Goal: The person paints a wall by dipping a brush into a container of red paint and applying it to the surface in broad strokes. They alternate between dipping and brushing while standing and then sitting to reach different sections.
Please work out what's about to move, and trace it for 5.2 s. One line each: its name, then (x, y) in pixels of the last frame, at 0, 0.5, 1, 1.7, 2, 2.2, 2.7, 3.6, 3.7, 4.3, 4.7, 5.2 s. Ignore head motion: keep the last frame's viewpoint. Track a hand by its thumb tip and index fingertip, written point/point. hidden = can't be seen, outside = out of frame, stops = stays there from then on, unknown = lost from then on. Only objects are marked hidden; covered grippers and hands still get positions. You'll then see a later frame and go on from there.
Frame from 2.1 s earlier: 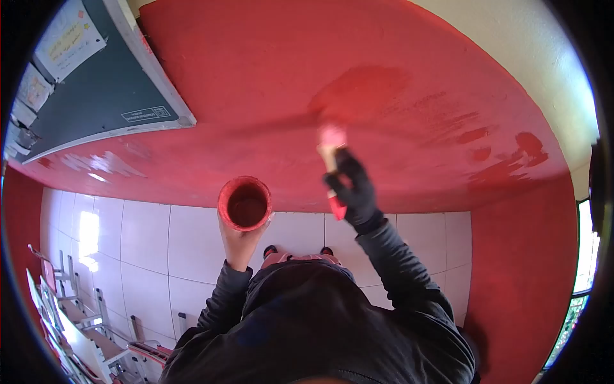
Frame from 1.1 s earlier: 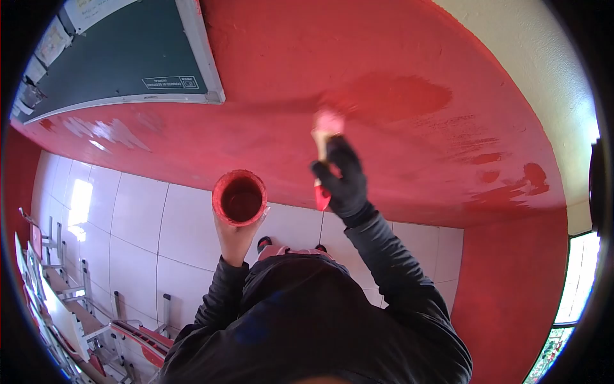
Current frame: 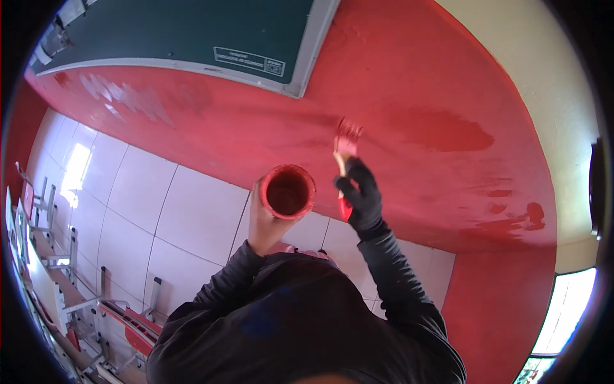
red paint cup: (288, 192) (290, 203) (287, 207) (296, 198) (311, 192) (320, 179) (288, 181) (261, 188) (263, 189) (263, 198) (258, 203) (257, 203)
wooden paintbrush with red-tipped handle: (343, 165) (345, 191) (306, 198) (346, 190) (361, 186) (393, 172) (401, 151) (402, 144) (350, 155) (341, 144) (416, 133) (434, 147)
left hand: (306, 209)/(279, 176) (307, 216)/(283, 182) (306, 223)/(280, 185) (313, 211)/(290, 177) (325, 206)/(306, 169) (330, 197)/(313, 161) (305, 199)/(282, 167) (284, 205)/(257, 174) (282, 203)/(259, 178) (281, 212)/(258, 186) (281, 221)/(252, 189) (281, 221)/(254, 190)
right hand: (344, 186)/(340, 177) (364, 189)/(368, 177) (295, 198)/(304, 193) (364, 180)/(362, 179) (382, 180)/(377, 180) (410, 181)/(407, 173) (387, 171)/(388, 162) (371, 168)/(375, 158) (341, 175)/(339, 165) (333, 168)/(331, 156) (389, 144)/(394, 132) (411, 161)/(419, 153)

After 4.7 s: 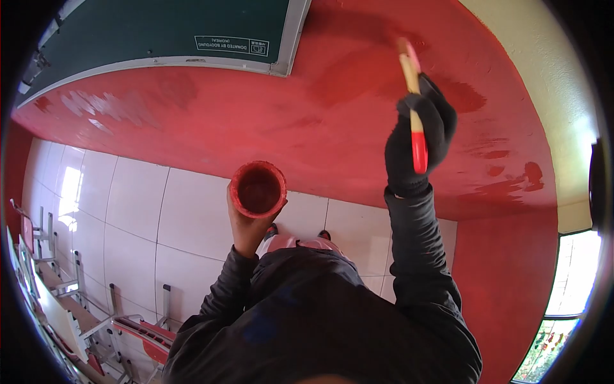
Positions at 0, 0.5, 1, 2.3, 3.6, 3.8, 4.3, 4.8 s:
red paint cup: (258, 189) (257, 189) (279, 178) (258, 182) (320, 189) (350, 200) (406, 217) (426, 226)
wooden paintbrush with red-tipped handle: (413, 96) (431, 110) (444, 120) (413, 102) (392, 158) (468, 158) (433, 189) (483, 227)
left hand: (284, 204)/(250, 176) (284, 204)/(253, 177) (304, 197)/(282, 169) (284, 194)/(262, 171) (343, 207)/(321, 177) (367, 216)/(348, 189) (415, 228)/(403, 203) (429, 241)/(429, 213)
right hand: (387, 111)/(392, 97) (409, 126)/(417, 117) (425, 137)/(438, 123) (377, 119)/(393, 102) (389, 174)/(394, 163) (454, 177)/(463, 169) (427, 200)/(433, 192) (487, 228)/(489, 224)

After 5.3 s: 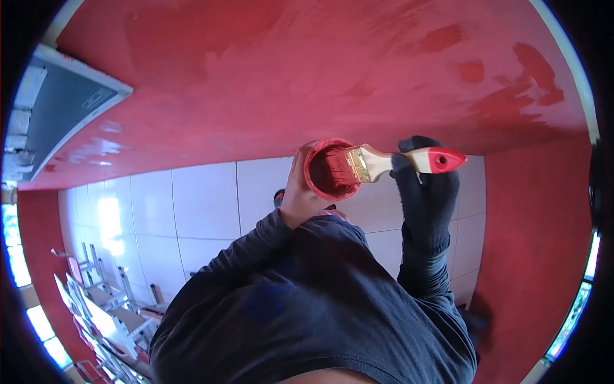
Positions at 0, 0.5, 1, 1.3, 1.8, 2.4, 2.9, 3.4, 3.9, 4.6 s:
red paint cup: (330, 170) (307, 168) (314, 166) (320, 169) (324, 160) (331, 153) (348, 136) (334, 136) (314, 140) (306, 151)
wooden paintbrush with red-tipped handle: (389, 162) (325, 152) (341, 150) (379, 155) (399, 161) (395, 166) (427, 150) (447, 114) (423, 136) (417, 137)
left hand: (347, 191)/(328, 146) (332, 186)/(305, 143) (334, 183)/(310, 143) (347, 183)/(328, 146) (342, 177)/(337, 143) (346, 175)/(343, 135) (365, 159)/(354, 124) (355, 160)/(337, 127) (339, 161)/(317, 129) (331, 170)/(308, 137)
right hand: (394, 158)/(401, 148) (314, 155)/(325, 147) (333, 151)/(342, 144) (394, 145)/(392, 144) (403, 161)/(403, 159) (400, 165)/(399, 166) (442, 158)/(431, 153) (451, 119)/(450, 119) (430, 139)/(428, 138) (423, 139)/(422, 138)

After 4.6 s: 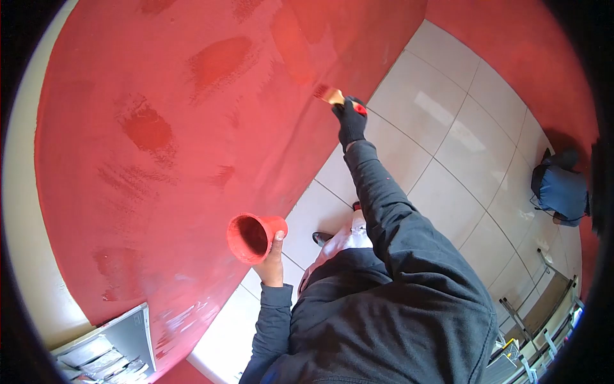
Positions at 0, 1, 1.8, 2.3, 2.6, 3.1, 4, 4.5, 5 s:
red paint cup: (253, 238) (254, 244) (257, 244) (257, 248) (256, 251) (258, 253) (261, 255) stops
wooden paintbrush with red-tipped handle: (340, 99) (345, 114) (311, 36) (316, 96) (312, 90) (294, 74) (310, 83) (312, 3) (326, 58)
right hand: (345, 95)/(345, 93) (347, 111)/(348, 109) (337, 48)/(329, 44) (324, 98)/(324, 94) (330, 97)/(327, 93) (313, 84)/(311, 77) (327, 90)/(325, 84) (327, 13)/(322, 9) (336, 54)/(332, 55)

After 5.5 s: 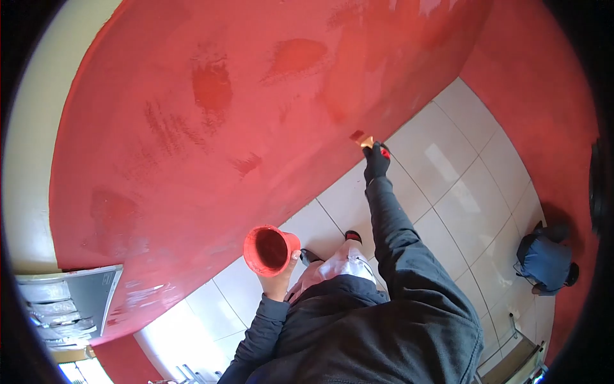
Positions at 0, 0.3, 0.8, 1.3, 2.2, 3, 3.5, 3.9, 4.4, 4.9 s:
red paint cup: (270, 250) (269, 250) (271, 254) (279, 271) (238, 321) (233, 324) (233, 320) (236, 313) (256, 265) (256, 248)
wooden paintbrush with red-tipped handle: (370, 145) (353, 97) (358, 175) (364, 218) (222, 335) (220, 334) (219, 333) (241, 319) (305, 228) (324, 103)
left hand: (299, 254)/(266, 235) (298, 255)/(267, 236) (298, 259)/(270, 244) (299, 286)/(269, 257) (256, 332)/(225, 313) (253, 332)/(222, 315) (252, 327)/(220, 312) (257, 320)/(229, 302) (276, 273)/(260, 260) (282, 259)/(263, 240)
right hand: (377, 136)/(374, 134) (365, 109)/(364, 103) (360, 176)/(360, 175) (379, 221)/(378, 210) (220, 336)/(220, 330) (217, 336)/(218, 329) (216, 332)/(218, 327) (243, 316)/(244, 309) (325, 229)/(320, 223) (341, 118)/(340, 111)

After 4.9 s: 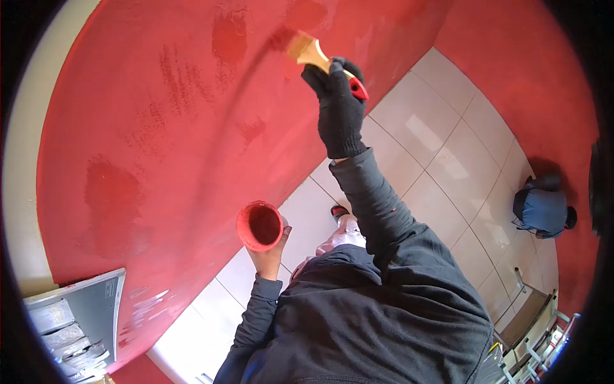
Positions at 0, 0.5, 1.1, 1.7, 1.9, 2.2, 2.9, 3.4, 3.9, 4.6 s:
red paint cup: (261, 226) (259, 228) (261, 228) (261, 233) (262, 234) (257, 240) (247, 269) (238, 296) (233, 306) (237, 311)
wooden paintbrush with red-tipped handle: (319, 60) (319, 90) (335, 60) (317, 68) (309, 89) (318, 119) (314, 156) (215, 318) (211, 335) (223, 319)
left hand: (291, 232)/(267, 216) (289, 233)/(262, 216) (293, 235)/(265, 218) (293, 239)/(265, 221) (292, 237)/(260, 222) (286, 243)/(254, 228) (269, 271)/(244, 262) (259, 298)/(223, 291) (253, 306)/(219, 302) (258, 313)/(224, 305)
right hand: (338, 72)/(335, 67) (332, 94)/(330, 89) (349, 65)/(342, 63) (330, 68)/(326, 66) (322, 93)/(317, 93) (323, 116)/(322, 113) (321, 155)/(321, 151) (209, 317)/(212, 307) (208, 335)/(206, 328) (220, 322)/(223, 314)

